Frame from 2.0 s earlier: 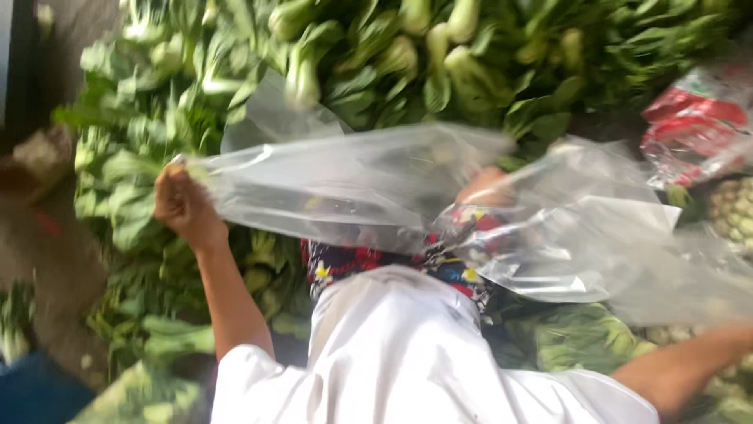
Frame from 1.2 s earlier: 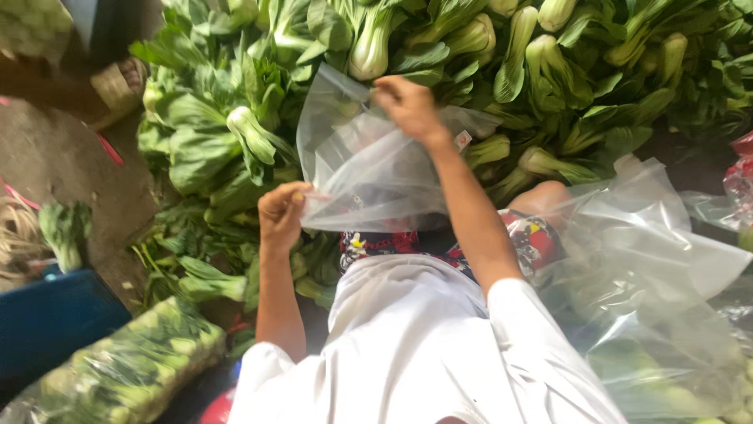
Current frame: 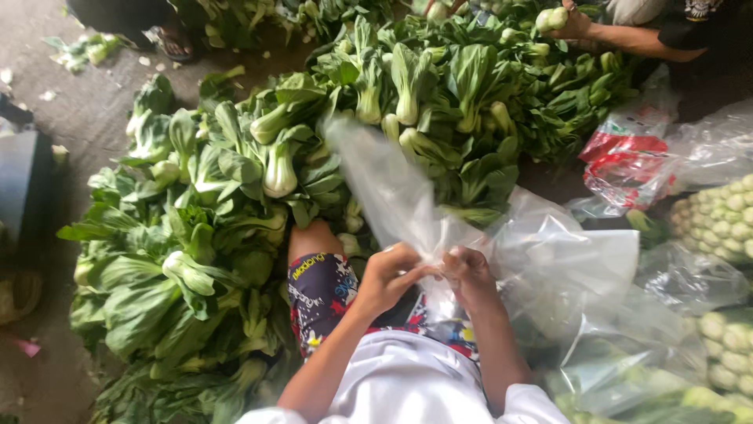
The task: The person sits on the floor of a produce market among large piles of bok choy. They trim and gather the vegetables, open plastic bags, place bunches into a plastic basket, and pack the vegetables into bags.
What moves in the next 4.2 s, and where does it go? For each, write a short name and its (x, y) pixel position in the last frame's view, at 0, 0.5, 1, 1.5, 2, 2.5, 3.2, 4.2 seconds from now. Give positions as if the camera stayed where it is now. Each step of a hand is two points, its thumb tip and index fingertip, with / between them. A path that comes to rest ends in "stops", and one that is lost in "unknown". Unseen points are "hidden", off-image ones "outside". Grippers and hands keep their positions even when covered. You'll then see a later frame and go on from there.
clear plastic bag: (400, 206) (386, 266) (412, 251) (440, 227) (450, 207) (449, 222) (454, 155) (413, 266)
left hand: (428, 268)/(423, 261) (335, 274)/(334, 266) (424, 250)/(422, 238) (446, 248)/(452, 226) (380, 236)/(381, 227) (312, 269)/(314, 259) (281, 176)/(277, 177) (301, 286)/(286, 274)
right hand: (446, 256)/(451, 268) (480, 238)/(485, 231) (463, 217)/(466, 203) (551, 195)/(544, 183) (565, 238)/(570, 233) (589, 253)/(592, 264) unknown

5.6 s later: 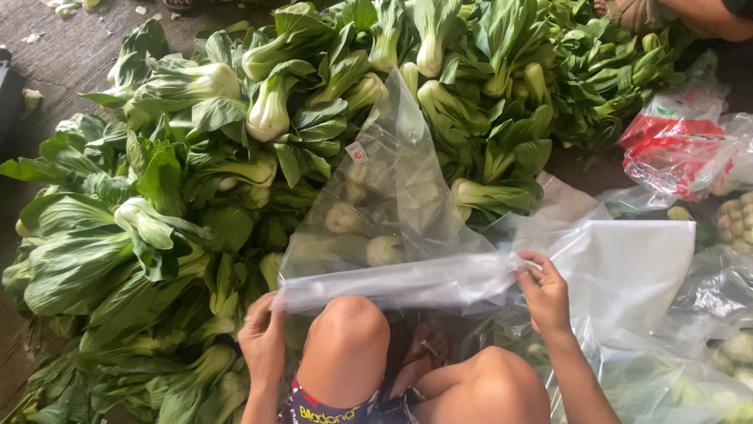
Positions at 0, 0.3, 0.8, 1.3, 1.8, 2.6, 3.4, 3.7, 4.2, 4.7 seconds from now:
clear plastic bag: (394, 241) (394, 253) (388, 260) (388, 264) (384, 268) (385, 268) (391, 269) (391, 279) (389, 267) (396, 276)
left hand: (281, 307)/(279, 302) (269, 307)/(276, 297) (270, 303)/(260, 305) (265, 305)/(272, 297) (272, 308)/(262, 313) (271, 303)/(259, 301) (259, 314)/(259, 304) (273, 300)/(262, 307) (266, 327)/(273, 317) (261, 303)/(248, 298)
right hand: (518, 274)/(521, 257) (553, 268)/(543, 246) (517, 277)/(517, 261) (536, 270)/(531, 246) (523, 280)/(522, 264) (517, 286)/(525, 262) (541, 275)/(551, 249) (527, 279)/(531, 261) (526, 271)/(527, 258) (523, 278)/(534, 264)

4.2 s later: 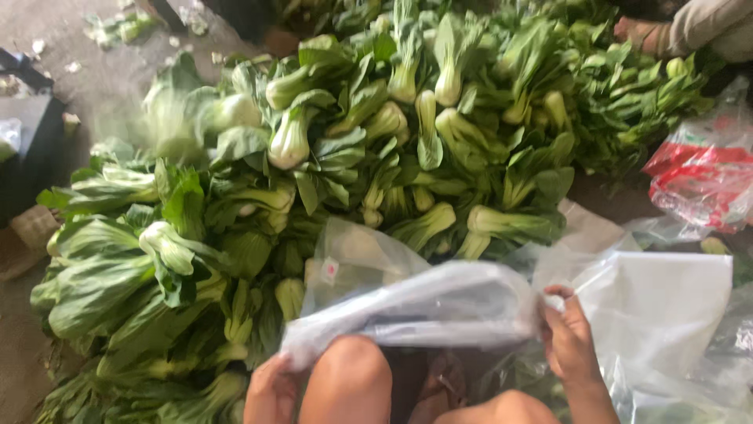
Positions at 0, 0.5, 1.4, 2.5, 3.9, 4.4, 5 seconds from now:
clear plastic bag: (406, 297) (414, 308) (433, 301) (396, 270) (439, 273) (358, 322) (392, 372)
left hand: (279, 355)/(287, 345) (276, 331)/(263, 325) (294, 299)/(285, 273) (262, 384)/(254, 387) (322, 278)/(315, 250) (214, 374)/(194, 374) (239, 394)/(257, 389)
right hand: (550, 305)/(551, 291) (547, 314)/(560, 300) (550, 330)/(567, 322) (508, 298)/(506, 276) (580, 270)/(572, 248) (542, 286)/(530, 276) (565, 416)/(571, 380)

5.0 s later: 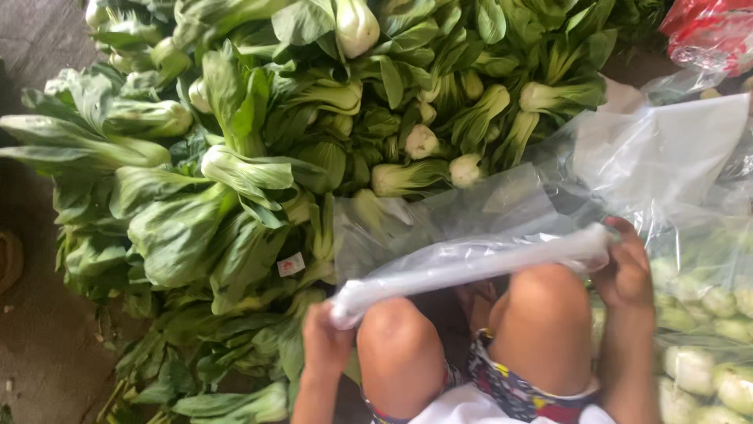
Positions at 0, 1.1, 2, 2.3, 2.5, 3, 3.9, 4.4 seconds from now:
clear plastic bag: (465, 253) (408, 281) (417, 278) (436, 273) (426, 272) (433, 273) (432, 265) (427, 253)
left hand: (323, 306)/(338, 299) (275, 368)/(284, 348) (303, 369)/(304, 356) (308, 357)/(296, 347) (301, 343)/(285, 345) (297, 355)/(300, 340) (289, 338)/(296, 329) (303, 316)/(294, 317)
right hand: (617, 250)/(617, 223) (526, 215)/(518, 193) (529, 223)/(532, 194) (555, 222)/(559, 193) (537, 218)/(546, 207) (539, 213)/(534, 188) (542, 205)/(541, 184) (527, 204)/(536, 197)

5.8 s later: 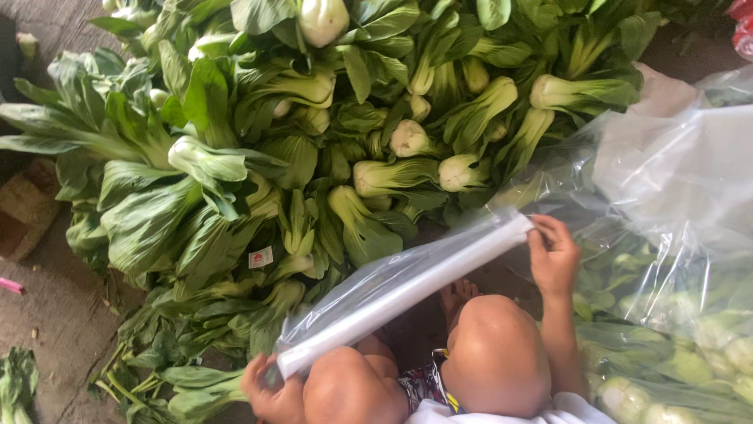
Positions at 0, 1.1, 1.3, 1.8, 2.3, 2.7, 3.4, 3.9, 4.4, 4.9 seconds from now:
clear plastic bag: (402, 292) (405, 312) (409, 315) (411, 288) (391, 286) (441, 269) (477, 293) (398, 256) (405, 271) (426, 328)
left hand: (292, 370)/(265, 351) (266, 382)/(255, 365) (250, 379)/(251, 357) (270, 354)/(258, 339) (279, 226)/(271, 233) (410, 194)/(432, 183) (477, 247)/(487, 228) (361, 215)/(365, 199) (281, 291)/(271, 282) (268, 335)/(270, 325)
right hand: (527, 230)/(533, 216) (561, 261)/(576, 230) (581, 249)/(568, 219) (552, 267)/(569, 242) (504, 345)/(509, 335) (446, 343)/(456, 322) (484, 274)/(489, 263) (424, 332)/(419, 309) (524, 288)/(535, 281) (588, 315)/(580, 297)

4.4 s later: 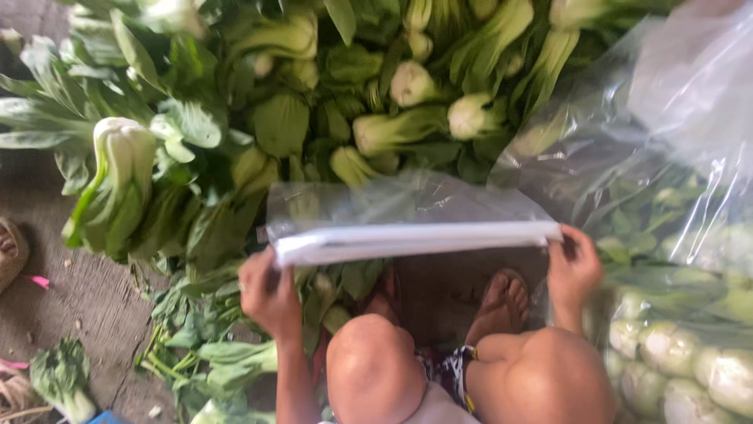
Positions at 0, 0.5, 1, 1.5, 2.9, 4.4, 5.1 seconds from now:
clear plastic bag: (414, 230) (443, 289) (445, 244) (449, 262) (542, 256) (492, 206) (493, 225)
left hand: (286, 263)/(274, 255) (284, 309)/(285, 298) (308, 257)/(299, 256) (316, 296)/(319, 286) (398, 324)/(387, 315) (429, 165)/(424, 151) (447, 292)/(440, 291)
right hand: (552, 239)/(564, 229) (628, 261)/(617, 242) (612, 233)/(629, 237) (601, 263)/(617, 249) (615, 223)/(634, 204) (581, 223)/(592, 215) (488, 305)/(485, 284)

